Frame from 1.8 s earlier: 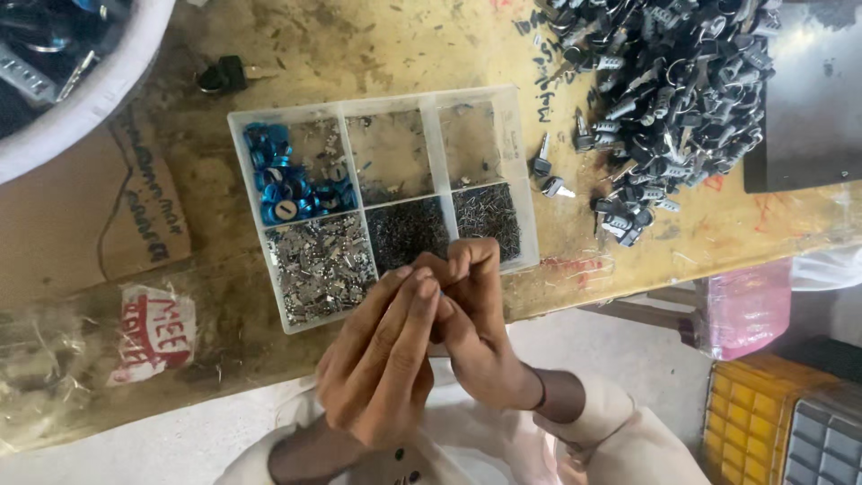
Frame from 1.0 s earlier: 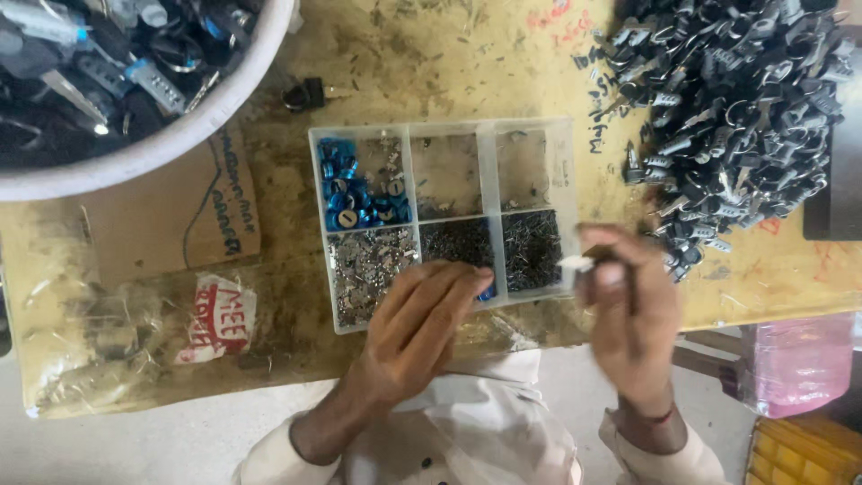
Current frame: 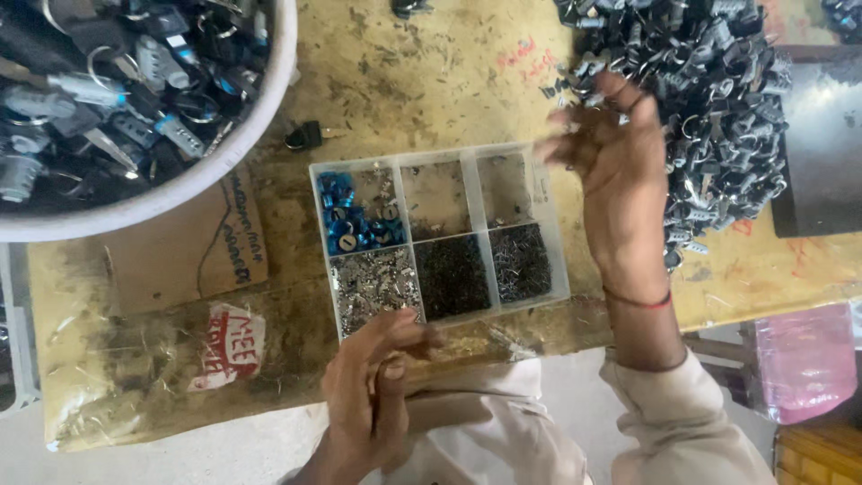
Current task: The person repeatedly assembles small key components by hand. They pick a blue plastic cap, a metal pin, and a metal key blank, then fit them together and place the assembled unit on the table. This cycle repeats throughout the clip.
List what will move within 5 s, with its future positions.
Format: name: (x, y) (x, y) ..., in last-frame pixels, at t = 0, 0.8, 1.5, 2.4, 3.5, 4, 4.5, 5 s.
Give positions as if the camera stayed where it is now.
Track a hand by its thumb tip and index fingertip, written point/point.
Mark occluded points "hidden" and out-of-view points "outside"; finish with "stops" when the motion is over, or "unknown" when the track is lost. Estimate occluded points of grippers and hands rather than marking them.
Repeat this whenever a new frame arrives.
tiny silver metal plate: hidden hidden (467, 296) (477, 321) (484, 325) (486, 343) (490, 357) (484, 387)
left hand: (413, 345)/(413, 311) (397, 337)/(385, 329) (462, 317)/(461, 298) (474, 332)/(472, 318) (477, 331)/(478, 323) (475, 345)/(476, 337) (484, 364)/(485, 357) (480, 392)/(482, 382)
right hand: (621, 114)/(590, 84) (468, 305)/(473, 292) (495, 292)/(483, 299) (487, 315)/(492, 289) (552, 286)/(551, 273) (497, 355)/(504, 334) (491, 359)/(500, 338) (499, 390)/(495, 378)

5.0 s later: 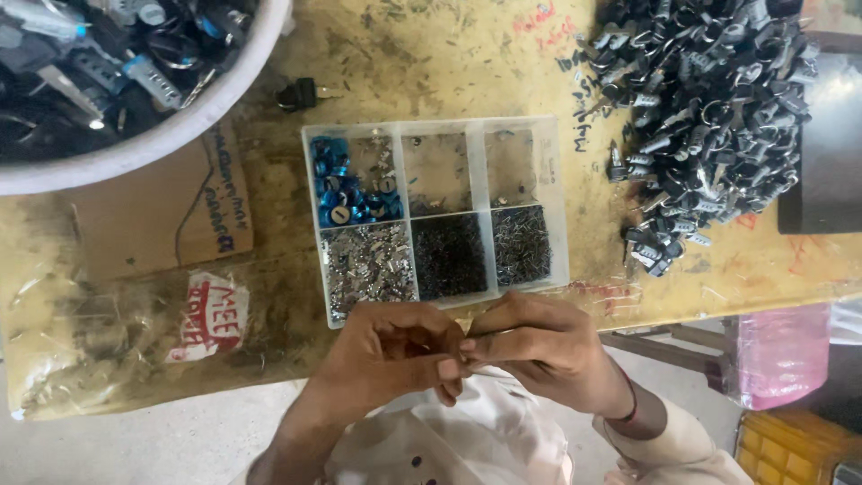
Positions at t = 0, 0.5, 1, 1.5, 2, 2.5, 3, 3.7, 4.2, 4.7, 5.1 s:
grey lock cylinder: hidden hidden (599, 139) (489, 293) (474, 304) (453, 296) (480, 303) (499, 290) (493, 311) (465, 290) (443, 273)
pair of black keys on a ring: hidden hidden (579, 163) (528, 291) (499, 303) (651, 232) (582, 209) stops
tiny silver metal plate: (461, 358) (450, 317) (448, 337) hidden hidden hidden (471, 313) (468, 302) (479, 308) hidden hidden
left hand: (456, 363)/(459, 354) (440, 320)/(446, 314) (439, 333)/(444, 332) (454, 302)/(466, 293) (459, 320)/(468, 309) (439, 312)/(451, 298) (462, 318)/(468, 310) (454, 305)/(465, 301) (470, 317)/(469, 315) (486, 308)/(470, 284) (418, 298)/(403, 277)
right hand: (476, 363)/(472, 349) (607, 118)/(613, 89) (582, 151)/(607, 158) (523, 297)/(532, 267) (492, 311)/(489, 285) (641, 215)/(642, 183) (486, 318)/(474, 286) (509, 294)/(496, 271) (514, 296)/(491, 288) (488, 305)/(488, 264) (459, 284)/(443, 253)

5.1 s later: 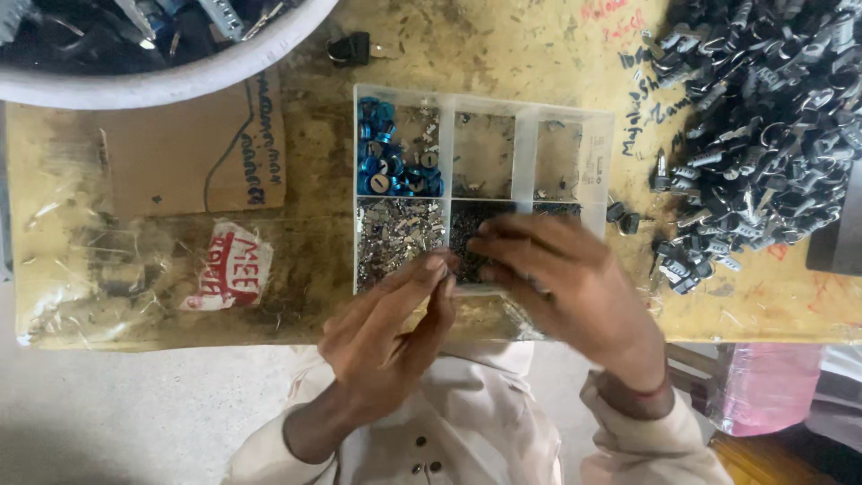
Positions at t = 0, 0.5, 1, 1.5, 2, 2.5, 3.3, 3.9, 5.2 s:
grey lock cylinder: (475, 263) (450, 238) (452, 240) (467, 252) (503, 277) (496, 277) (485, 275) hidden hidden
pair of black keys on a ring: (624, 218) (624, 218) (624, 218) (624, 218) (624, 218) (624, 218) (625, 270) (509, 286) hidden
blue lock cap: hidden hidden (438, 127) (500, 229) (515, 275) (506, 275) (492, 276) hidden hidden
left hand: (448, 284)/(439, 262) (436, 260)/(456, 236) (428, 267)/(456, 240) (447, 280)/(473, 251) (490, 308)/(493, 290) (472, 296)/(493, 254) (462, 287)/(490, 255) (463, 326)/(492, 286) (387, 274)/(381, 267)
right hand: (488, 276)/(480, 242) (399, 144)/(403, 123) (440, 130)/(449, 111) (516, 244)/(498, 210) (534, 275)/(530, 258) (503, 278)/(504, 237) (630, 255)/(621, 247) (554, 326)/(530, 265) (478, 287)/(475, 272)

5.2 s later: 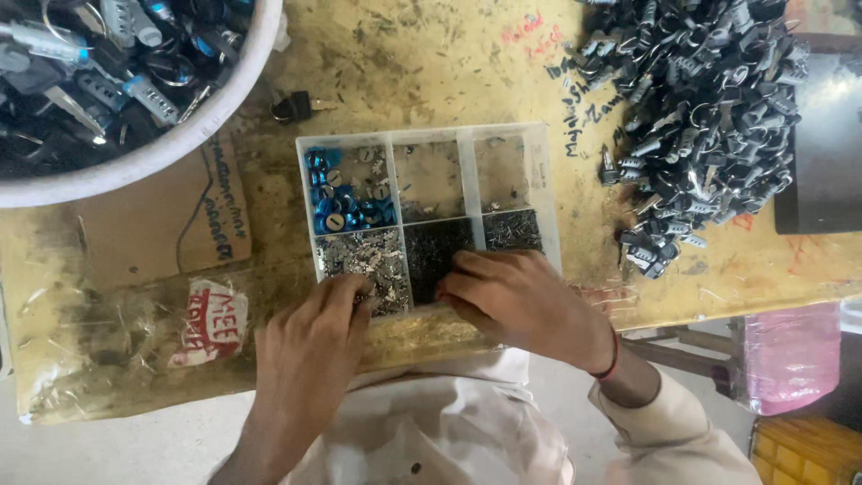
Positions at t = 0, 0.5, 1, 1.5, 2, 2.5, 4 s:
tiny silver metal plate: hidden hidden (392, 292) (436, 275) (452, 282) (436, 290) (453, 307)
left hand: (364, 304)/(358, 298) (365, 304)/(360, 295) (384, 308)/(375, 282) (424, 286)/(424, 267) (436, 288)/(443, 270) (424, 290)/(429, 280) (442, 313)/(446, 297)
right hand: (449, 303)/(445, 288) (468, 273)/(456, 259) (479, 259)/(479, 266) (466, 269)/(461, 280) (459, 276)/(456, 277) (447, 290)/(450, 273) (527, 275)/(535, 265)

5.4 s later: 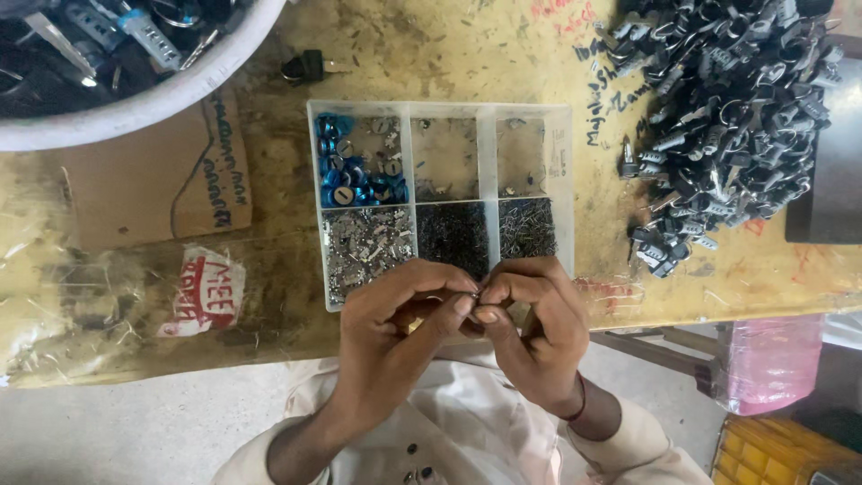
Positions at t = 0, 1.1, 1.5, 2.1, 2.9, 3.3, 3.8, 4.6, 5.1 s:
single black-headed key: (628, 163) (628, 163) (628, 163) (607, 206) (553, 79) (381, 86) stops
grey lock cylinder: hidden hidden hidden hidden hidden hidden hidden (727, 188) (576, 198)
pair of black keys on a ring: hidden hidden hidden hidden hidden hidden hidden (765, 189) (592, 206)
grey lock cylinder with black keys: hidden hidden hidden hidden hidden hidden hidden (674, 180) (591, 156)
tiny silver metal plate: (475, 298) (453, 334) (462, 335) (457, 323) (467, 313) (457, 326) (447, 323) stops
left hand: (461, 303)/(467, 288) (449, 339)/(456, 332) (450, 336)/(456, 333) (447, 322)/(454, 316) (455, 317)/(464, 312) (447, 324)/(453, 318) (437, 318)/(440, 317) (438, 317)/(443, 313) (443, 316)/(448, 311)
right hand: (479, 301)/(495, 289) (465, 333)/(465, 329) (501, 332)/(489, 290) (594, 208)/(612, 196) (551, 74)/(543, 47) (688, 113)/(684, 103) (639, 206)/(651, 171) (800, 184)/(803, 175) (616, 217)/(621, 188)

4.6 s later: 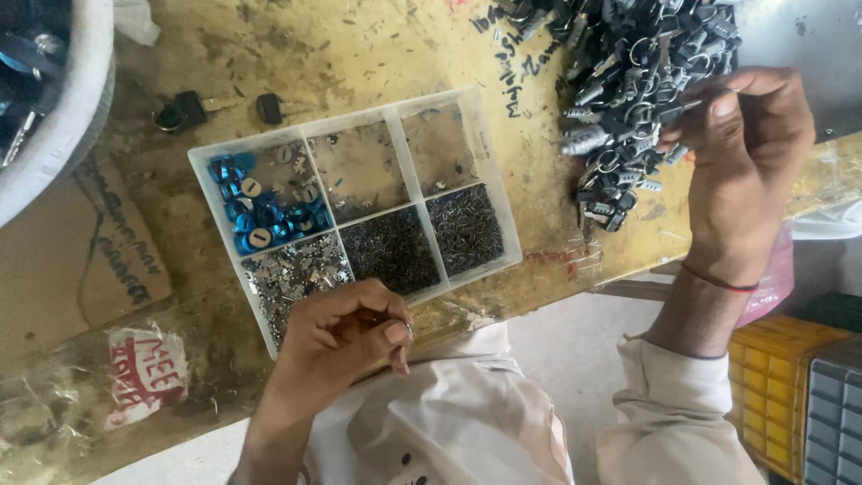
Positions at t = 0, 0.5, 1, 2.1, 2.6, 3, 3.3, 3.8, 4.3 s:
grey lock cylinder: (649, 129) (512, 171) (540, 187) (430, 294) (424, 300) (430, 297) (446, 301) (446, 272) (444, 298)
pair of black keys on a ring: (686, 121) (530, 174) (544, 215) (469, 292) (453, 306) (547, 191) stops
grey lock cylinder with black keys: (597, 133) (514, 126) stops
tiny silver metal plate: (408, 327) (411, 326) (414, 319) hidden hidden hidden hidden (428, 301) (431, 303)
left hand: (397, 328)/(403, 322) (400, 326)/(406, 319) (406, 322)/(416, 308) (415, 311)/(419, 289) (410, 314)/(413, 290) (409, 313)/(415, 292) (423, 314)/(433, 294) (412, 305)/(427, 300) (416, 308)/(427, 305)
right hand: (717, 109)/(718, 100) (555, 180)/(552, 151) (558, 183)/(526, 182) (454, 303)/(455, 277) (500, 309)/(462, 295) (553, 205)/(555, 177) (460, 317)/(455, 273) (475, 272)/(439, 248) (456, 296)/(445, 278)

